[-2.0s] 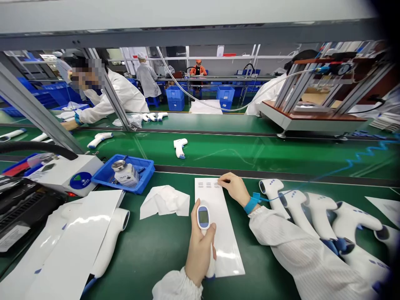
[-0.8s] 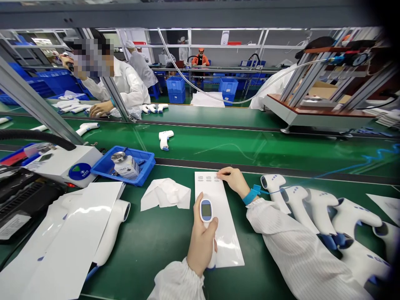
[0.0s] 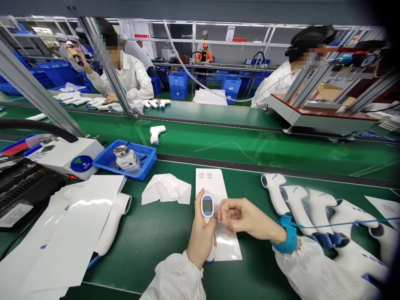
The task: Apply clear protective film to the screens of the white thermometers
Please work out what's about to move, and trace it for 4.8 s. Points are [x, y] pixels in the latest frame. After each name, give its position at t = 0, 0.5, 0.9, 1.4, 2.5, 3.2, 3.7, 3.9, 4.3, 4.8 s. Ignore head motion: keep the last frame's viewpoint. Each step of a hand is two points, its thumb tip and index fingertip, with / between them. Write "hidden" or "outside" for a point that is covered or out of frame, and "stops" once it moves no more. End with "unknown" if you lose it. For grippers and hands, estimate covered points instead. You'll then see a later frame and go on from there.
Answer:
white infrared thermometer: [208, 217] [206, 215] [204, 214] [205, 214] hidden [205, 216] [218, 139] [215, 131] stops
white infrared thermometer: [275, 187] [275, 187] [275, 187] [275, 187] [275, 187] [275, 187] [275, 187] [275, 187] [249, 184] [204, 215]
clear protective screen film: [217, 215] [209, 206] [208, 206] [210, 206] [210, 206] [204, 206] hidden hidden hidden hidden
left hand: [216, 206]/[202, 189] [219, 209]/[203, 190] [219, 207]/[205, 189] [217, 215]/[205, 189] unknown
right hand: [222, 223]/[224, 222] [214, 225]/[217, 225] [212, 206]/[212, 208] [214, 200]/[215, 203] [215, 199]/[214, 200] [215, 198]/[215, 200] [220, 155]/[223, 151] [243, 172]/[245, 166] [250, 198]/[250, 189] [218, 256]/[210, 249]

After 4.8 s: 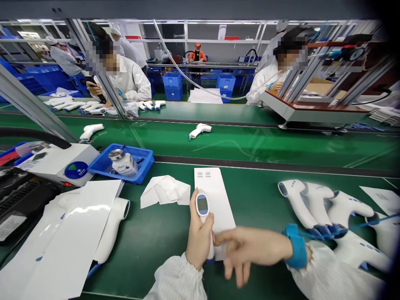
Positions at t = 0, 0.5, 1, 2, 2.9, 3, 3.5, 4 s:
clear protective screen film: [208, 174] [208, 174] [207, 173] [205, 201] stops
left hand: [211, 208]/[193, 189] [211, 208]/[194, 190] [213, 208]/[197, 191] [214, 209]/[200, 188] [211, 208]/[198, 191] [208, 207]/[198, 192] [207, 207]/[199, 192] [203, 198]/[204, 190]
right hand: [220, 255]/[212, 248] [211, 171]/[208, 172] [209, 174]/[208, 176] [210, 201]/[211, 203] [210, 198]/[210, 199] stops

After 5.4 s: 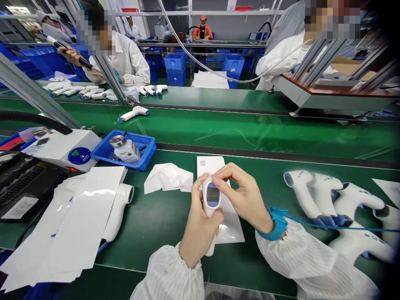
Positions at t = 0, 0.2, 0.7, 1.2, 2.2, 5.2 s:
white infrared thermometer: [211, 207] [198, 195] [230, 120] [147, 122] stops
white infrared thermometer: [301, 185] [301, 185] [301, 185] [297, 179] [200, 190] [222, 217]
glossy white film backing sheet: [225, 208] [225, 208] [225, 208] [225, 208] [220, 200] [227, 211]
clear protective screen film: [212, 195] [190, 182] hidden hidden hidden hidden
clear protective screen film: [202, 163] [202, 163] [202, 163] [202, 163] [202, 161] [220, 204]
left hand: [221, 208]/[206, 176] [207, 191]/[191, 170] [215, 197]/[216, 186] [226, 196]/[220, 182] [210, 188]/[195, 172] [223, 209]/[212, 184]
right hand: [216, 179]/[217, 183] [211, 196]/[212, 190] [230, 140]/[233, 127] [286, 190]/[294, 188] [205, 159]/[202, 162] [222, 196]/[224, 199]

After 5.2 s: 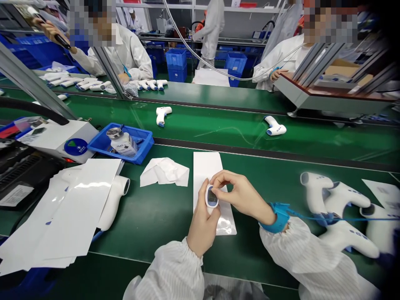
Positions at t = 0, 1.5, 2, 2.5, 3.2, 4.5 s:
white infrared thermometer: [211, 206] hidden [209, 204] [205, 193] [196, 191] [186, 183]
clear protective screen film: [212, 196] [212, 195] [211, 195] [210, 194] [207, 192] [195, 181]
right hand: [215, 190]/[217, 192] [216, 189]/[215, 192] [213, 184]/[212, 187] [214, 189]/[217, 192] [212, 188]/[215, 194] [194, 198]/[192, 176]

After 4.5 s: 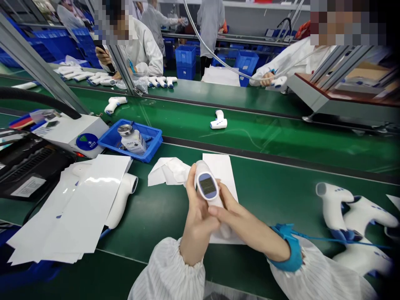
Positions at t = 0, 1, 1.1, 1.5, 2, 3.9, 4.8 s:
white infrared thermometer: [211, 195] [223, 107] stops
white infrared thermometer: [219, 121] [206, 119] [198, 151] [149, 200] outside [221, 215] [221, 216]
glossy white film backing sheet: [224, 188] [224, 188] [224, 188] [223, 200] hidden [96, 201] [96, 201]
clear protective screen film: hidden hidden hidden hidden hidden [235, 228] [223, 204]
left hand: [225, 210]/[197, 168] [193, 182]/[186, 165] [197, 180]/[183, 154] [159, 188]/[135, 170] [8, 295]/outside [230, 210]/[214, 183] [230, 211]/[215, 183]
right hand: [207, 204]/[204, 180] [203, 125]/[205, 119] [199, 140]/[201, 136] [230, 186]/[236, 180] unknown

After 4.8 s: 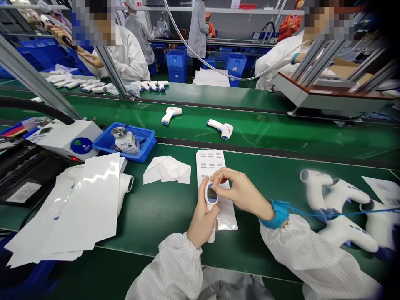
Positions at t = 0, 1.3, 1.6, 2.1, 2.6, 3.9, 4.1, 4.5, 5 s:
white infrared thermometer: [212, 204] [211, 202] [209, 203] [179, 195] [198, 201] [210, 205] stops
white infrared thermometer: [222, 128] [222, 128] [222, 128] [188, 123] [249, 158] [272, 176] stops
clear protective screen film: [212, 193] [212, 190] [209, 192] [178, 182] [197, 189] [211, 194] stops
left hand: [220, 199]/[206, 176] [214, 196]/[204, 179] [210, 197]/[203, 178] [183, 187]/[167, 169] [197, 191]/[189, 176] [218, 218]/[204, 179] stops
right hand: [216, 188]/[216, 190] [208, 192]/[206, 180] [213, 176]/[209, 180] [184, 126]/[193, 121] [249, 164]/[259, 149] [214, 198]/[218, 195] [213, 194]/[217, 193] stops

